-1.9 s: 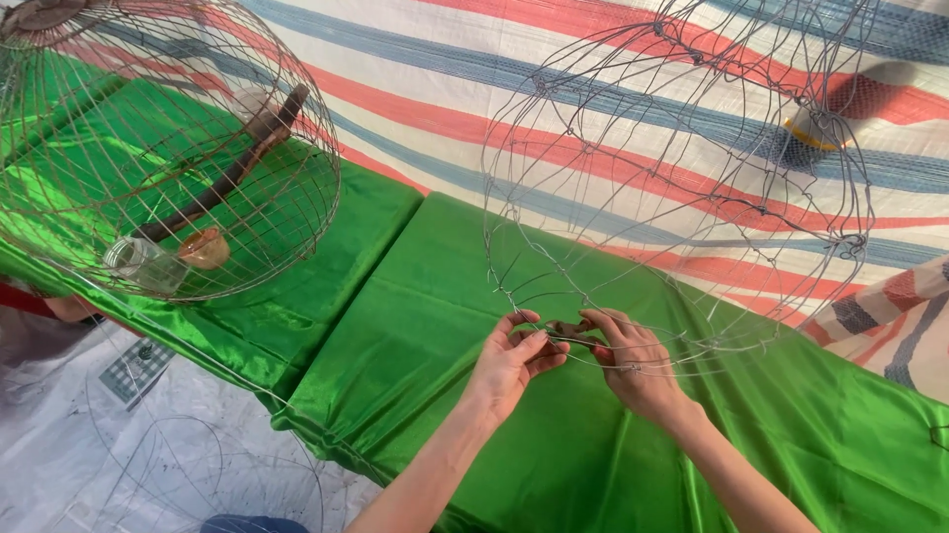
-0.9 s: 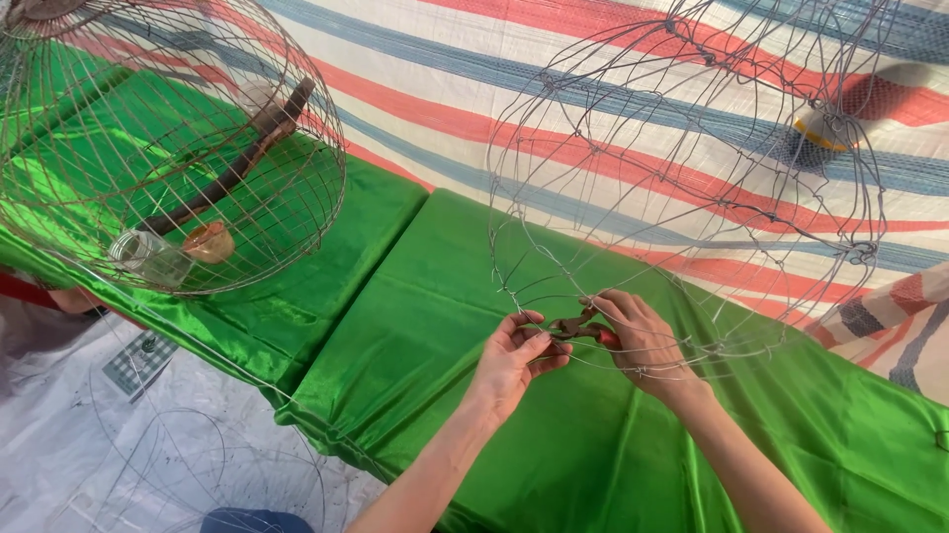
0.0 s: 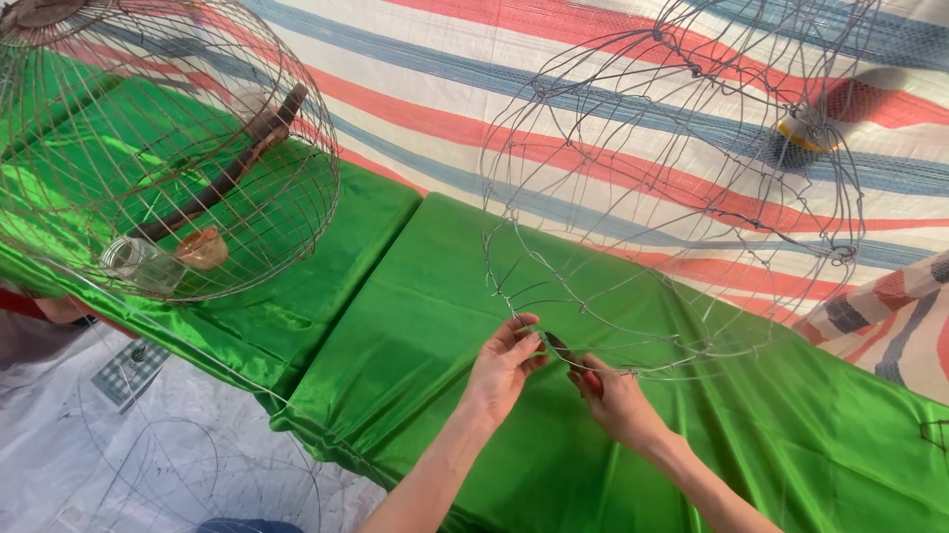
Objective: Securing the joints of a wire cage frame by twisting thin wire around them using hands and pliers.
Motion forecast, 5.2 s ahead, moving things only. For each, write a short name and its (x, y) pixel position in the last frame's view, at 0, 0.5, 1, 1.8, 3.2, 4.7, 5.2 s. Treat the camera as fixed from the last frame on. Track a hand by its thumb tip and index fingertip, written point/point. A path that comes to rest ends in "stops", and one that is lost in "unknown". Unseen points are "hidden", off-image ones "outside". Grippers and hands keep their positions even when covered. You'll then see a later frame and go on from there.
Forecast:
red-handled pliers: (575, 366) (576, 399) (565, 456) (664, 451) (682, 516) stops
unfinished wire cage frame: (670, 181) (668, 182) (646, 184) (648, 191) (626, 220) (618, 232) (617, 235)
left hand: (538, 340)/(537, 322) (540, 339)/(536, 319) (526, 339)/(528, 319) (537, 345)/(530, 322) (503, 394)/(503, 367) (555, 439)/(569, 437) (548, 446)/(568, 439)
right hand: (577, 381)/(567, 367) (564, 401)/(575, 430) (553, 460)/(562, 478) (659, 469)/(682, 459) (605, 439)/(589, 434) (596, 421)/(577, 426) (596, 423)/(574, 429)

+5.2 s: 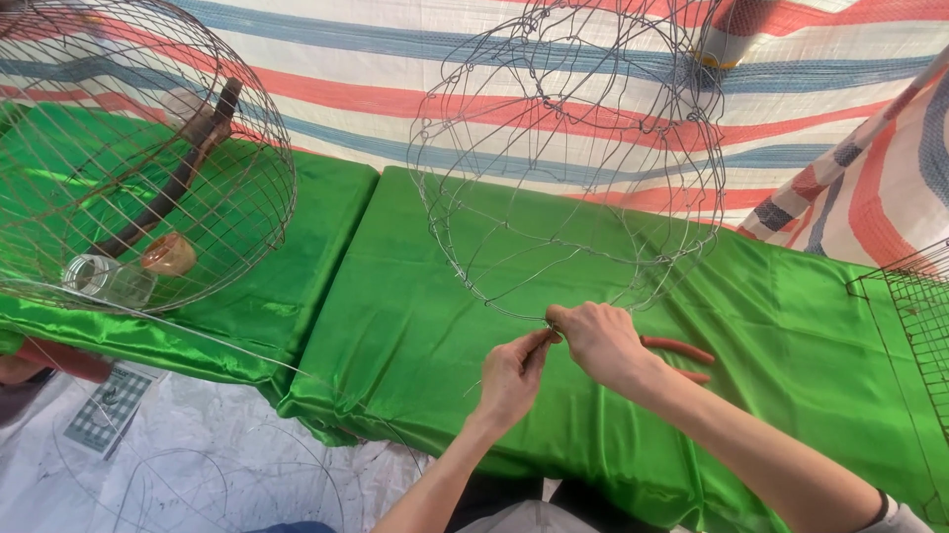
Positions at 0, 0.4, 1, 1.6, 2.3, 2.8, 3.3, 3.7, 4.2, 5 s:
unfinished wire cage frame: (568, 152) (570, 149) (570, 147) (571, 140) (573, 135) stops
left hand: (544, 349)/(560, 339) (542, 346)/(560, 337) (535, 342)/(522, 306) (534, 329)/(514, 295) (536, 315)/(518, 285) (535, 311)/(518, 284) (534, 307)/(517, 280) (542, 309)/(535, 287) (541, 298)/(536, 290) (545, 297)/(540, 285)
right hand: (581, 324)/(563, 334) (583, 323)/(563, 326) (561, 321)/(569, 316) (563, 311)/(572, 306) (545, 317)/(550, 293) (553, 300)/(551, 296) (554, 299)/(553, 296) (555, 302)/(553, 297) (552, 301)/(550, 299) (550, 294)/(543, 289)

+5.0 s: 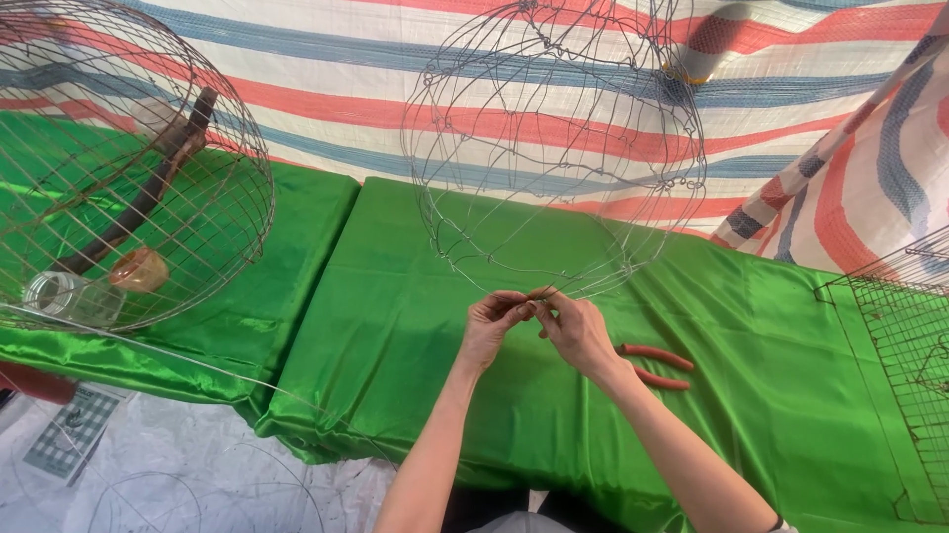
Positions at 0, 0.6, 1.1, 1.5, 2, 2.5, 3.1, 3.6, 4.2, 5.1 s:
left hand: (531, 308)/(526, 297) (531, 308)/(525, 295) (521, 311)/(510, 289) (512, 310)/(527, 320) (516, 298)/(524, 315) (515, 302)/(524, 295) (508, 307)/(519, 294) (507, 308)/(512, 295) (508, 306)/(514, 294) (503, 287)/(515, 284)
right hand: (536, 306)/(529, 301) (533, 309)/(531, 302) (533, 314)/(529, 308) (536, 312)/(532, 303) (531, 314)/(527, 306) (529, 316)/(529, 308) (528, 320)/(525, 312) (537, 333)/(534, 309) (540, 322)/(531, 314) (575, 313)/(589, 284)

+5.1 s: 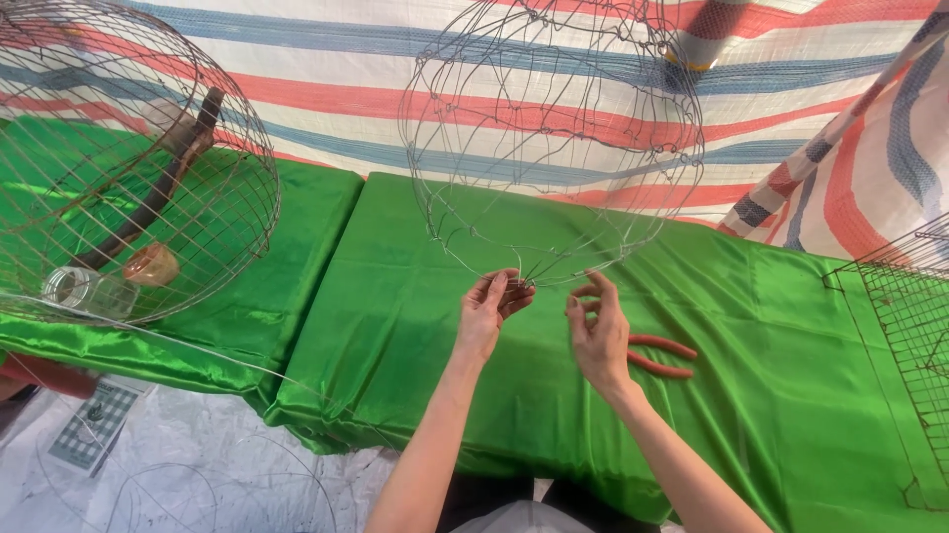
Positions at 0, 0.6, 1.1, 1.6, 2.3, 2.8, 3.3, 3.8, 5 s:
left hand: (503, 277)/(515, 273) (501, 272)/(513, 268) (501, 270)/(513, 266) (503, 273)/(515, 269) (506, 261)/(523, 258) (518, 262)/(522, 262) (515, 265)/(522, 265) (510, 271)/(517, 271) (494, 285)/(502, 287)
right hand: (574, 301)/(587, 273) (549, 286)/(550, 263) (571, 292)/(570, 280) (536, 288)/(531, 271) (524, 293)/(521, 281) (526, 295)/(524, 283) (519, 299)/(513, 277) (522, 296)/(521, 285) (536, 294)/(529, 278)

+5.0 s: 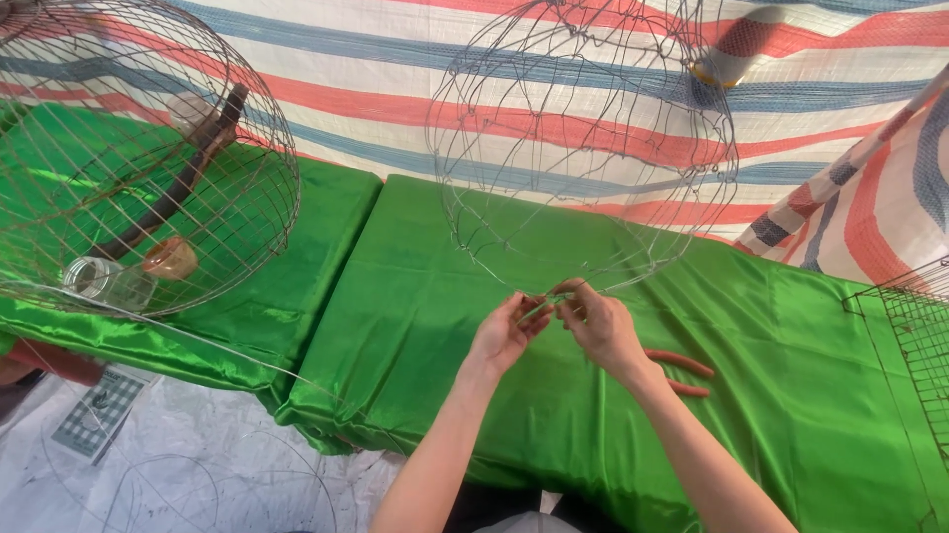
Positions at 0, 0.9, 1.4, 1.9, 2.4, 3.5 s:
right hand: (564, 309)/(557, 292) (560, 302)/(552, 279) (555, 313)/(545, 302) (554, 323)/(546, 318) (542, 324)/(542, 308) (530, 327)/(532, 314)

